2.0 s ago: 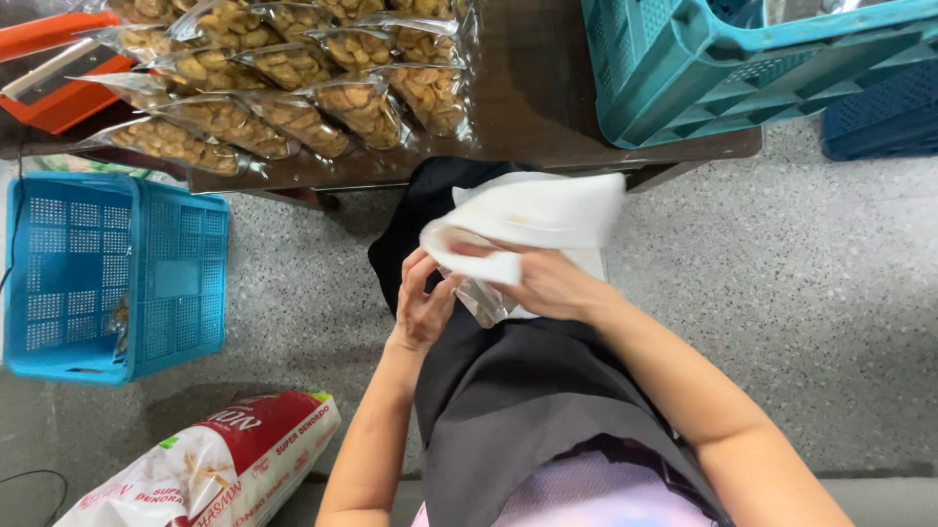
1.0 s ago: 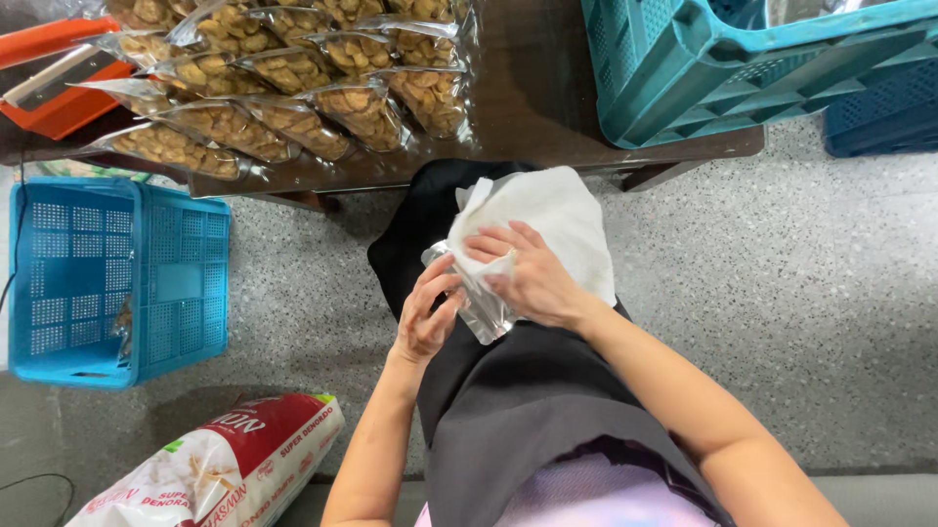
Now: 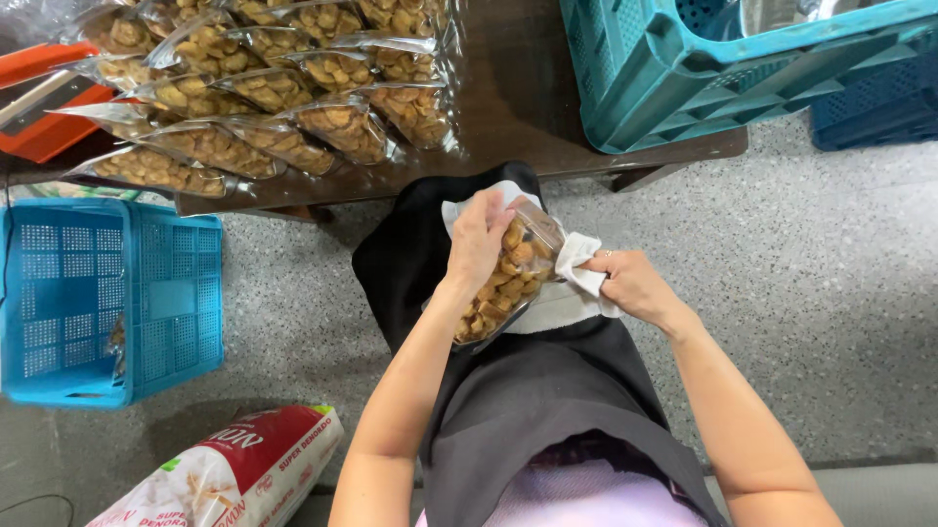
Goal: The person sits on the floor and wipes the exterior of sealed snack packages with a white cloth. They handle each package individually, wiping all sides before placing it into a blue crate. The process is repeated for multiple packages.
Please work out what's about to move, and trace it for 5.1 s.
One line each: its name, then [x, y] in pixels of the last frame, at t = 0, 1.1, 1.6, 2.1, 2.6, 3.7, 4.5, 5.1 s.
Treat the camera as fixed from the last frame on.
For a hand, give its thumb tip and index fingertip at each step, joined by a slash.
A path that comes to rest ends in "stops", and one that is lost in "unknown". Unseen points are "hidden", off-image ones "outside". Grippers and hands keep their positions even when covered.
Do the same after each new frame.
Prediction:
white cloth: [575, 278] [557, 249] [604, 256] [556, 244] [557, 244] [568, 251] [548, 266] [560, 285]
clear and silver snack pouch: [506, 275] [493, 285] [500, 282] [499, 288] [500, 288] [503, 291] [524, 75] [484, 87]
left hand: [511, 213]/[502, 199] [513, 221]/[512, 216] [549, 222]/[528, 213] [536, 228]/[527, 206] [516, 222]/[520, 212] [526, 222]/[527, 224] [491, 47]/[497, 34] [448, 75]/[463, 51]
right hand: [591, 280]/[573, 269] [554, 264]/[557, 265] [661, 220]/[637, 216] [550, 258]/[554, 225] [531, 229]/[536, 212] [569, 281]/[582, 271] [560, 324]/[549, 295] outside

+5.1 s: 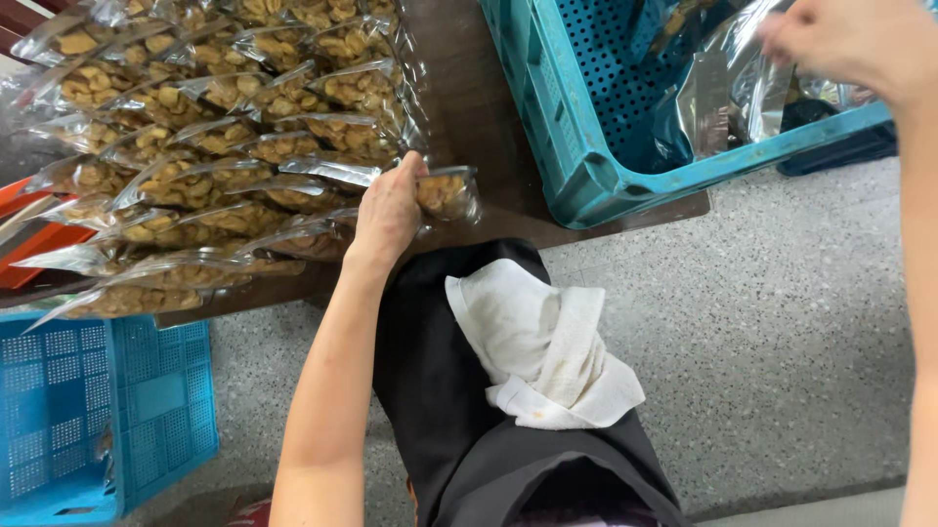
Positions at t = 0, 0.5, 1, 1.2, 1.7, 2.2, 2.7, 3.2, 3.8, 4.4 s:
white cloth: [542, 347] [542, 347] [542, 347] [542, 347] [552, 354] [605, 345] [511, 308] [516, 323] [542, 346] [592, 331]
clear and silver snack pouch: [444, 193] [441, 201] [428, 217] [423, 223] stops
clear and silver snack pouch: hidden hidden [569, 257] [425, 318] [440, 360] [476, 340] [454, 355] [430, 363] [475, 344] [468, 399]
left hand: [406, 194]/[417, 173] [423, 184]/[420, 181] [420, 478]/[387, 244] [372, 452]/[376, 321] [390, 391]/[403, 361] [413, 364]/[431, 343] [422, 369]/[425, 350] [429, 377]/[437, 360] [425, 376]/[425, 355] [427, 420]/[436, 421]
right hand: [754, 53]/[780, 65] [683, 89]/[698, 88] [554, 327]/[580, 323] [399, 412]/[393, 392] [508, 428]/[506, 401] [632, 347]/[613, 335] [489, 334]/[489, 303] [457, 409]/[457, 359] [584, 283]/[536, 290] [615, 390]/[588, 342]

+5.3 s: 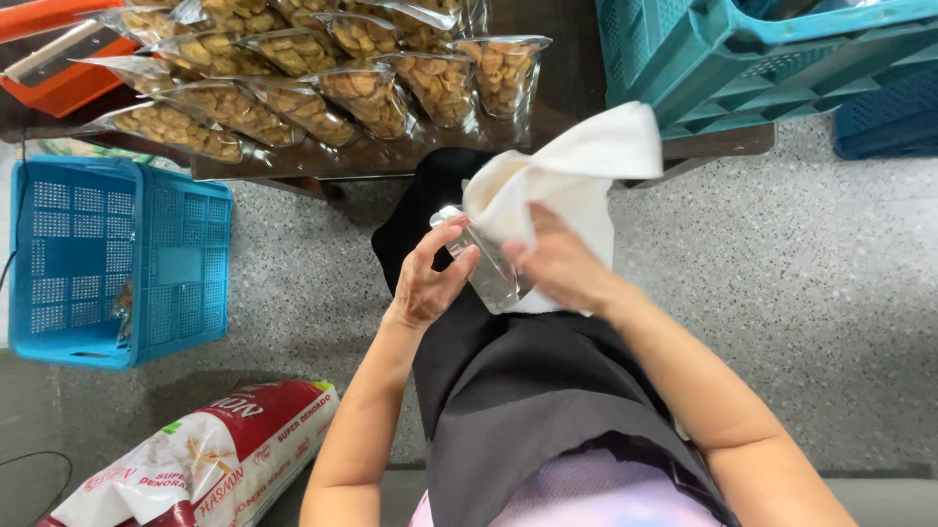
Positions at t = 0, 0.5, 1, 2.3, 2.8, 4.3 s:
white cloth: [564, 198] [537, 232] [624, 226] [586, 236] [594, 254] [625, 252]
clear and silver snack pouch: [491, 266] [479, 269] [512, 245] [489, 269] [515, 263] [516, 263]
left hand: [474, 258]/[476, 252] [474, 264]/[477, 257] [470, 260]/[471, 256] [469, 288]/[479, 284] [540, 207]/[542, 178] [554, 207]/[532, 196]
right hand: [514, 260]/[501, 229] [516, 282]/[503, 259] [667, 243]/[647, 197] [649, 188]/[622, 180] [600, 268]/[599, 254] [702, 223]/[665, 214]

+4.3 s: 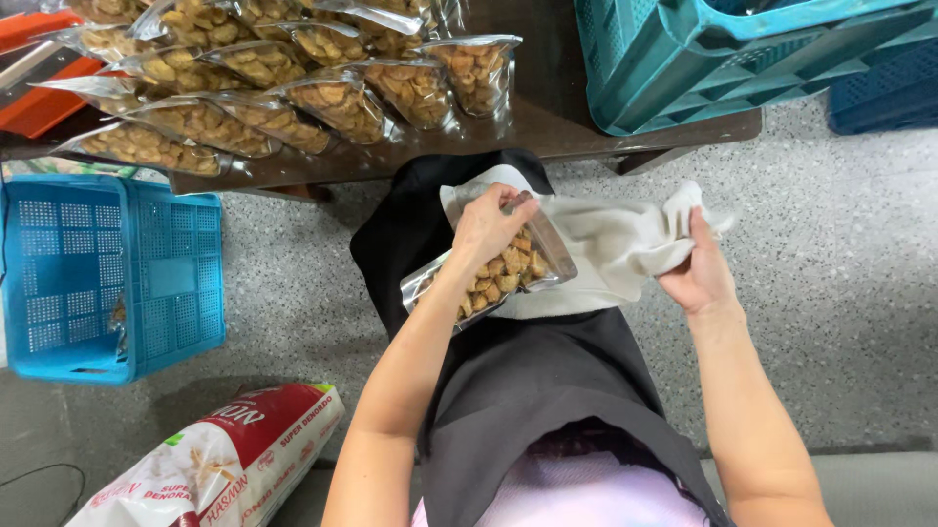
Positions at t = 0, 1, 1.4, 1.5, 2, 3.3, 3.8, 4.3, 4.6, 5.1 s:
white cloth: [608, 249] [576, 244] [557, 216] [553, 216] [555, 220] [569, 254] [556, 248] [564, 259] stops
clear and silver snack pouch: [498, 266] [499, 270] [496, 276] [498, 276] [502, 273] [496, 278] [454, 244] outside [476, 26] [469, 22]
left hand: [533, 208]/[511, 197] [541, 215]/[518, 195] [535, 217]/[527, 194] [532, 213]/[525, 193] [520, 214]/[520, 198] [523, 207]/[522, 207] [421, 233]/[424, 227] outside [446, 6]/outside outside
right hand: [683, 217]/[647, 209] [562, 229]/[556, 209] [549, 234]/[562, 210] [549, 228]/[562, 206] [543, 228]/[560, 216] [569, 280]/[575, 276] [539, 353]/[545, 317] [864, 70]/[848, 57] outside outside

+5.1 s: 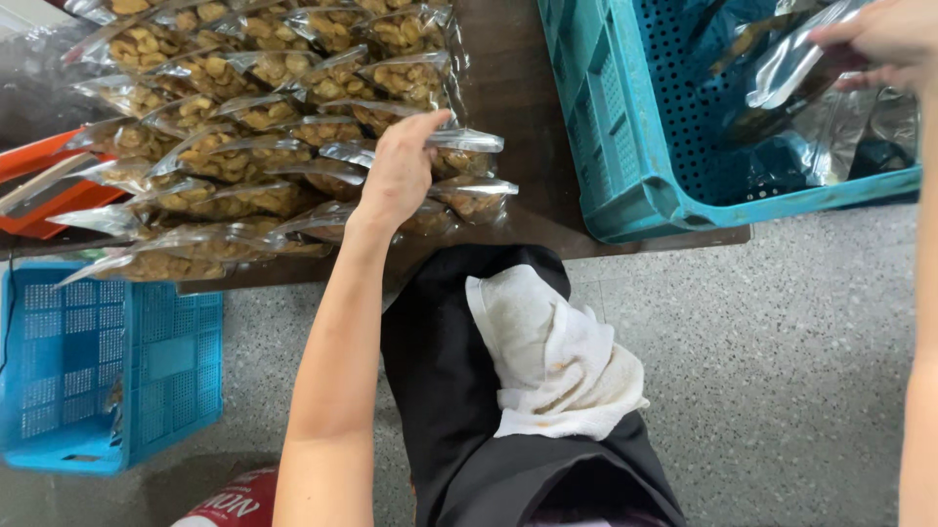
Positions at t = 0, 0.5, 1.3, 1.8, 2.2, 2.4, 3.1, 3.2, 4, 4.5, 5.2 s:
white cloth: [554, 356] [554, 356] [563, 367] [641, 379] [528, 350] [556, 343] [541, 331] [561, 339] [524, 330] [558, 322] [538, 383]
clear and silver snack pouch: [799, 70] [765, 253] [459, 354] [501, 350] [450, 388] [484, 352] [465, 358] [485, 352] [466, 414] [475, 415] [464, 407]
left hand: [431, 143]/[447, 108] [498, 457]/[509, 264] [412, 379]/[425, 353] [449, 367]/[453, 342] [447, 368]/[457, 353] [439, 365]/[454, 353] [440, 368]/[445, 353] [439, 367]/[446, 354] [442, 420]/[447, 426] [455, 401]/[453, 409] [449, 401]/[448, 405]
right hand: [812, 30]/[813, 48] [868, 202]/[862, 215] [519, 426]/[519, 408] [787, 406]/[713, 358] [458, 391]/[446, 365] [553, 321]/[555, 298] [506, 341]/[506, 319] [556, 313]/[562, 293] [518, 365]/[512, 337] [536, 374]/[523, 366] [545, 480]/[529, 450]

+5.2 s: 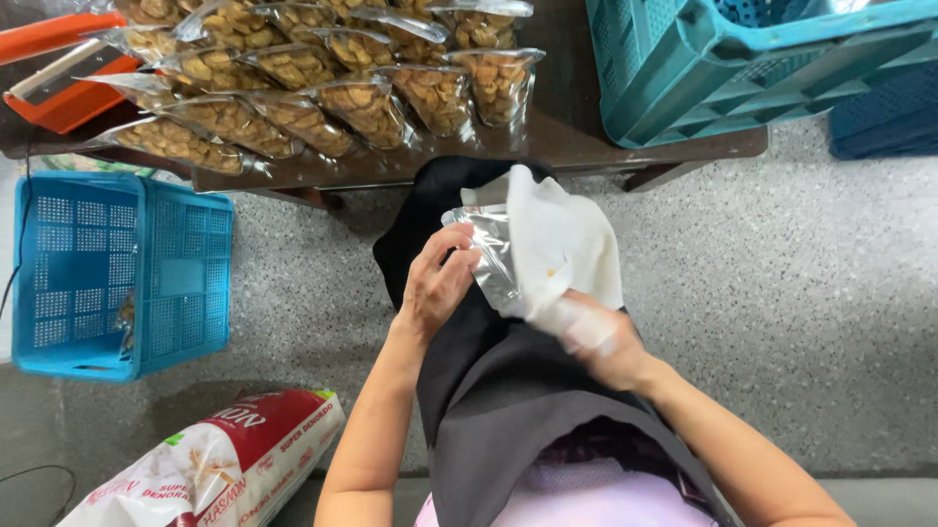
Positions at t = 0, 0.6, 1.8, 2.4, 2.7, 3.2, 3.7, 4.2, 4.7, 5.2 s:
white cloth: [560, 249] [587, 251] [588, 256] [595, 248] [592, 250] [619, 261] [616, 254] [569, 231] [568, 232] [581, 257]
clear and silver snack pouch: [490, 256] [504, 248] [525, 271] [529, 266] [529, 272] [525, 264] [524, 262] [508, 273] [515, 277] [518, 277]
left hand: [473, 257]/[475, 252] [471, 269]/[474, 262] [532, 206]/[530, 197] [562, 210]/[560, 206] [550, 208]/[551, 201] [544, 201]/[538, 189] [571, 214]/[550, 194] [562, 219]/[554, 187] [546, 216]/[547, 199] [539, 202]/[538, 201]
right hand: [565, 331]/[551, 301] [613, 238]/[604, 210] [604, 273]/[581, 254] [596, 273]/[591, 275] [558, 212]/[559, 213] [679, 242]/[658, 241] [663, 248]/[652, 228] [568, 237]/[574, 214] [563, 238]/[566, 216] [549, 218]/[548, 215]

